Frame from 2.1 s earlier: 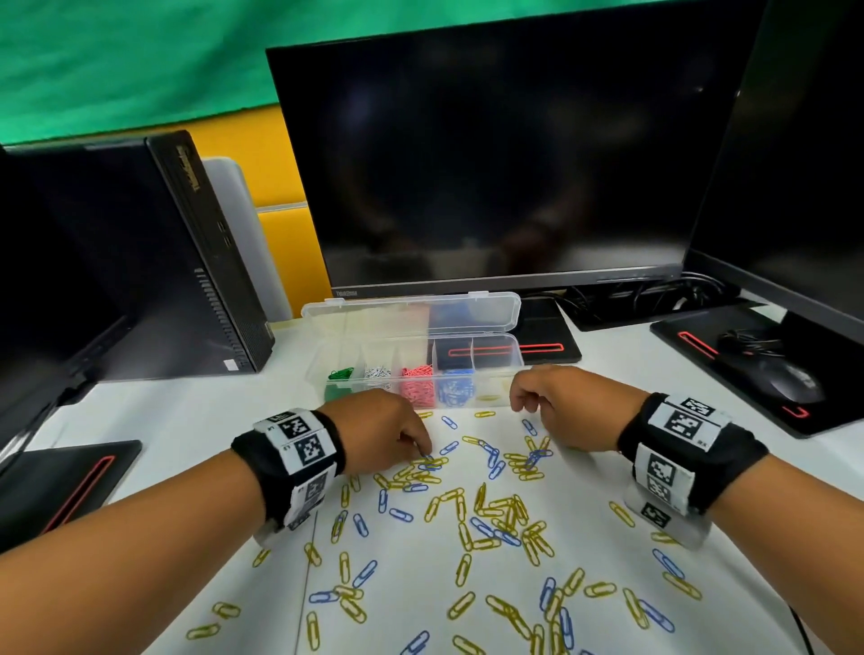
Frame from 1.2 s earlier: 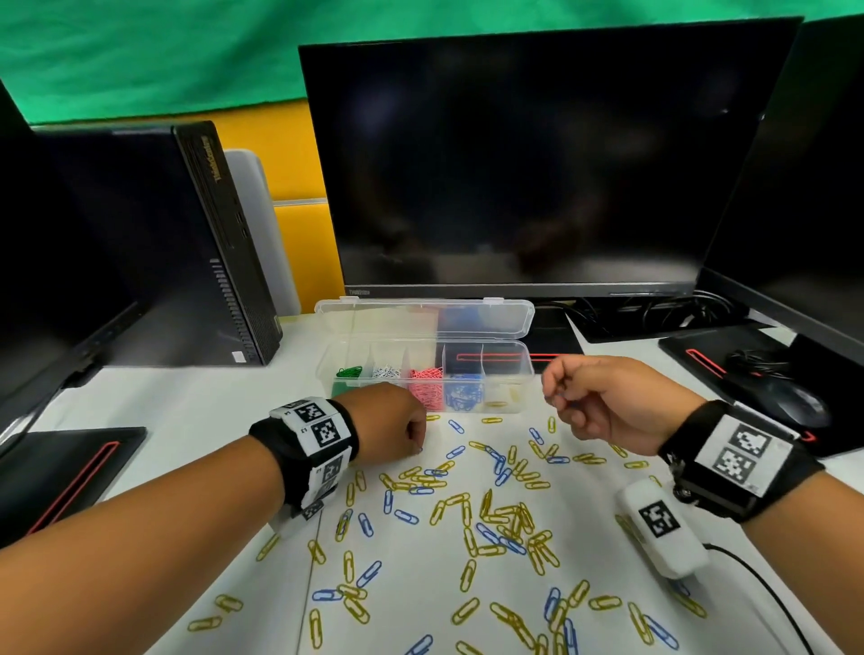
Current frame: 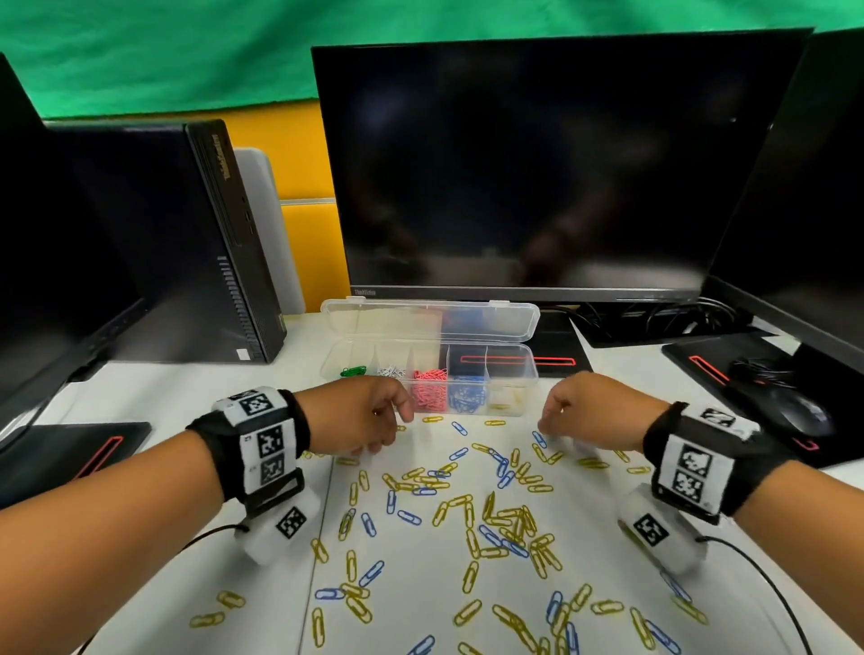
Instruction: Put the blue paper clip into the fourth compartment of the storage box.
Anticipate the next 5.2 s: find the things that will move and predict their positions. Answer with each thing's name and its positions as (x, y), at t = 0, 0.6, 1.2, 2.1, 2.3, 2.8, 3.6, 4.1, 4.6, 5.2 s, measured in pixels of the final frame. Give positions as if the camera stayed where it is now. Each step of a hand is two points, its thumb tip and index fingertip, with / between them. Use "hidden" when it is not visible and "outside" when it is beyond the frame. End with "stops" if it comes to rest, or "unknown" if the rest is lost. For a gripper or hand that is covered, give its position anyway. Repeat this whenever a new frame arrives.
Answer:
left hand: (384, 425)/(404, 430) (378, 514)/(378, 518) (358, 517)/(328, 507) (344, 517)/(339, 518) (353, 502)/(328, 513) (373, 466)/(372, 480) (376, 491)/(373, 489) (439, 356)/(428, 376) (457, 346)/(473, 340) (422, 512)/(445, 473)
right hand: (539, 421)/(550, 431) (541, 427)/(558, 432) (465, 428)/(474, 437) (422, 438)/(423, 448) (436, 463)/(434, 472) (442, 466)/(442, 469) (433, 474)/(449, 469) (457, 357)/(465, 368) (479, 342)/(462, 340) (503, 474)/(494, 477)

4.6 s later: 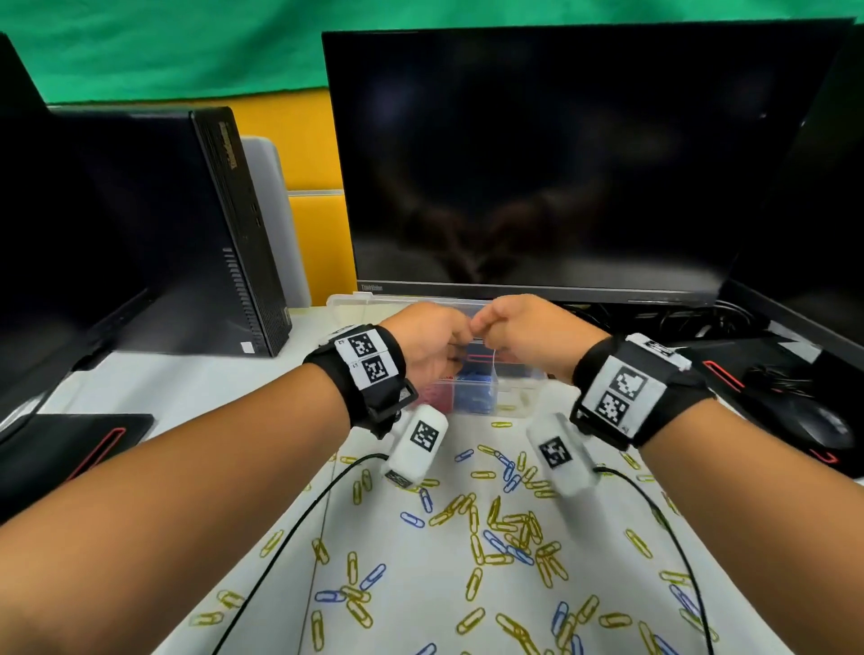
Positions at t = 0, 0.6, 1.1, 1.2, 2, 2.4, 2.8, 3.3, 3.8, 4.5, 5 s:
blue paper clip: (412, 519) (418, 523) (415, 471) (415, 461) hidden hidden hidden hidden hidden hidden hidden
left hand: (465, 346)/(482, 339) (426, 515)/(450, 475) (412, 482)/(409, 480) (410, 468)/(411, 456) (470, 451)/(455, 450) (458, 367)/(454, 384) (488, 349)/(494, 342) (330, 574)/(343, 567) (341, 582)/(334, 583) (332, 545)/(317, 547) (376, 531)/(384, 550)
right hand: (488, 342)/(471, 340) (510, 478)/(500, 481) (510, 442)/(498, 444) (515, 429)/(512, 419) (483, 347)/(483, 351) (516, 351)/(492, 352) (566, 458)/(539, 460) (544, 592)/(545, 605) (545, 578)/(542, 585) (541, 534)/(530, 532) (489, 529)/(497, 534)

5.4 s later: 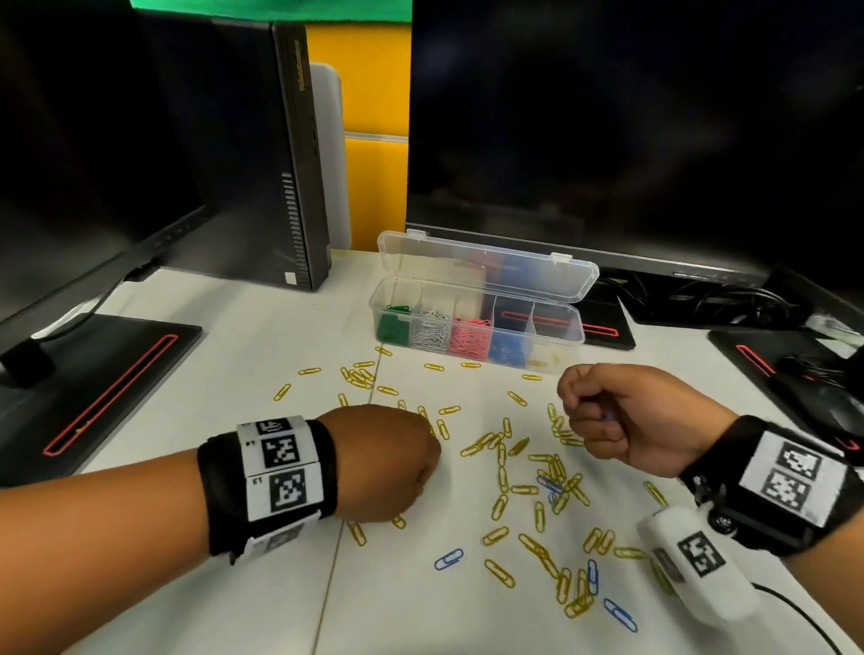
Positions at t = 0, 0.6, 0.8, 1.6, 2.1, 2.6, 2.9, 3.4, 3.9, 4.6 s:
blue paper clip: (696, 573) (696, 573) (696, 573) (696, 573) (696, 573) (681, 584) (679, 572) (705, 535) (705, 535) (699, 549)
blue paper clip: hidden (554, 542) (554, 542) (554, 542) (554, 542) (570, 513) (580, 495) hidden hidden hidden
left hand: (422, 476)/(412, 477) (464, 475)/(459, 478) (469, 565)/(442, 529) (507, 404)/(514, 410) (549, 459)/(547, 446) (596, 496)/(560, 503) (609, 480)/(606, 500) (635, 571)/(604, 552) (599, 554)/(633, 575) (600, 539)/(555, 512)
right hand: (563, 397)/(570, 409) (548, 468)/(533, 464) (551, 469)/(553, 463) (573, 437)/(569, 443) (603, 446)/(618, 441) (677, 584)/(692, 577) (689, 566)/(709, 579) (715, 513)/(727, 529) (721, 532)/(705, 529) (698, 533)/(715, 538)

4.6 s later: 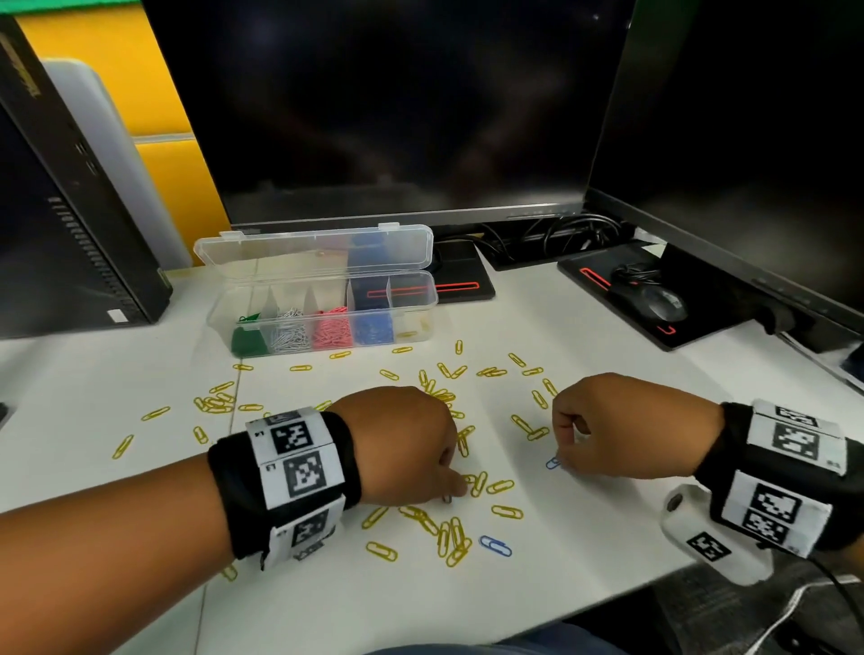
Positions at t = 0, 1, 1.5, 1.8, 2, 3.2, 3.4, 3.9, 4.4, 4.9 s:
yellow paper clip: hidden hidden hidden hidden hidden hidden hidden (503, 515) (496, 524) (571, 371)
left hand: (468, 485)/(430, 473) (454, 435)/(426, 439) (330, 265)/(343, 268) (363, 244)/(366, 258) (344, 258)/(349, 254) (470, 508)/(468, 477) (471, 506)/(466, 494) (371, 422)/(371, 397) (409, 538)/(390, 540) (388, 516)/(390, 514)
right hand: (552, 447)/(564, 447) (484, 537)/(500, 520) (453, 386)/(461, 386) (379, 276)/(370, 277) (354, 267)/(352, 263) (483, 461)/(481, 459) (498, 432)/(502, 436) (543, 409)/(524, 391) (502, 510)/(505, 514) (575, 391)/(555, 378)

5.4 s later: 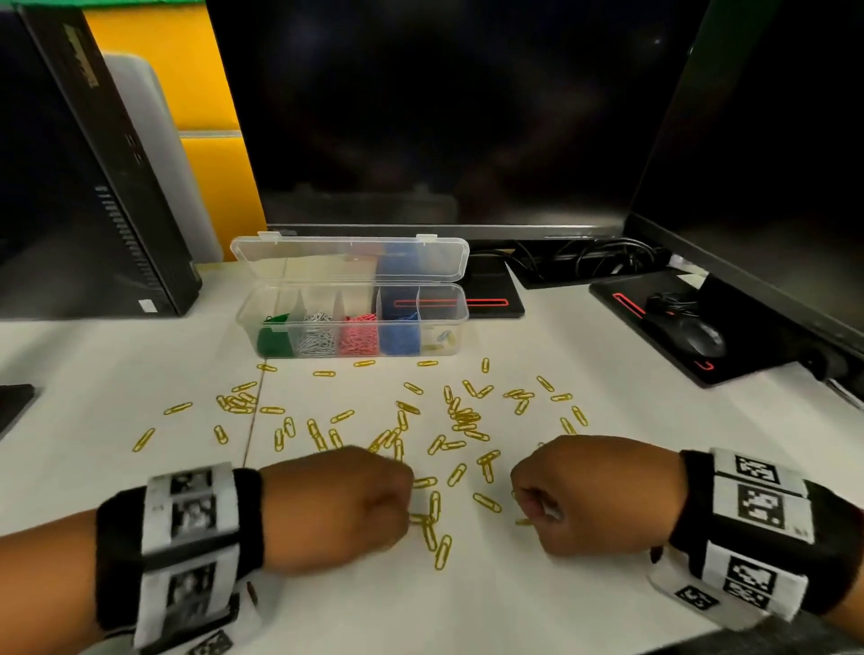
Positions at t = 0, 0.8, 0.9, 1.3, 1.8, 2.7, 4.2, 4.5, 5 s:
left hand: (404, 507)/(395, 518) (416, 495)/(413, 495) (405, 468)/(398, 479) (354, 446)/(360, 451) (371, 489)/(366, 486) (355, 321)/(359, 330) (351, 319)/(361, 332) (349, 320)/(359, 334) (351, 317)/(362, 328)
right hand: (536, 513)/(545, 510) (528, 481)/(526, 477) (519, 492)/(520, 479) (490, 496)/(504, 492) (478, 477)/(486, 492) (434, 309)/(442, 316) (379, 316)/(392, 321) (392, 310)/(388, 319) (406, 313)/(403, 304)

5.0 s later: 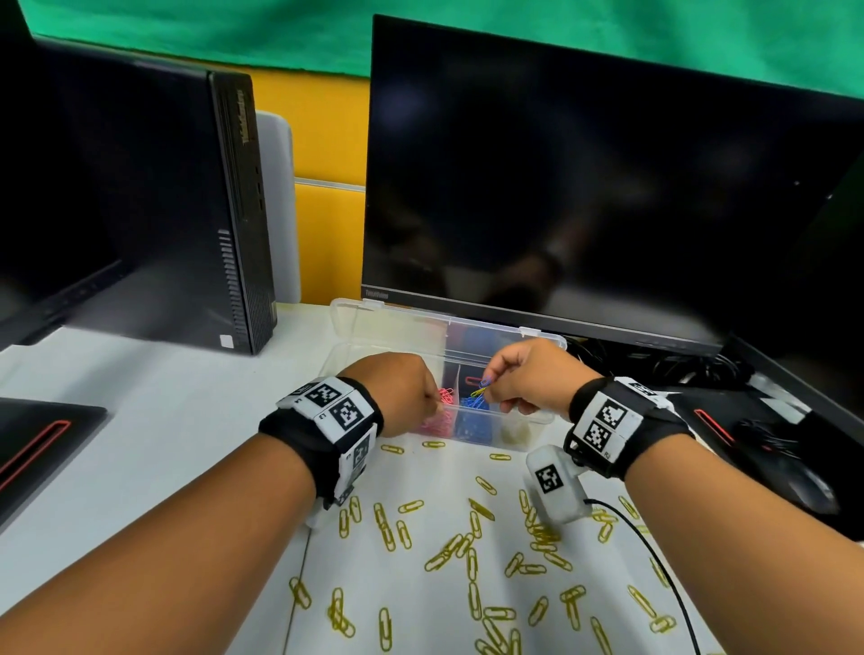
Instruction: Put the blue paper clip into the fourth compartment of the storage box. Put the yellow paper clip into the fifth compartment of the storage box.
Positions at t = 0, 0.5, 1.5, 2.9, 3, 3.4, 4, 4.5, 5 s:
yellow paper clip: (479, 392) (505, 382) hidden hidden hidden hidden hidden hidden hidden
yellow paper clip: (206, 496) (206, 496) (206, 496) (206, 496) (206, 496) (206, 496) (210, 464) (213, 437) hidden
left hand: (434, 396)/(440, 407) (434, 401)/(434, 410) (372, 461)/(395, 456) unknown
right hand: (488, 400)/(488, 391) (517, 381)/(518, 386) (654, 573)/(661, 561) outside (647, 644)/(675, 635) (701, 557)/(665, 533) (618, 511)/(629, 515) (583, 448)/(593, 460) (557, 458)/(575, 470)

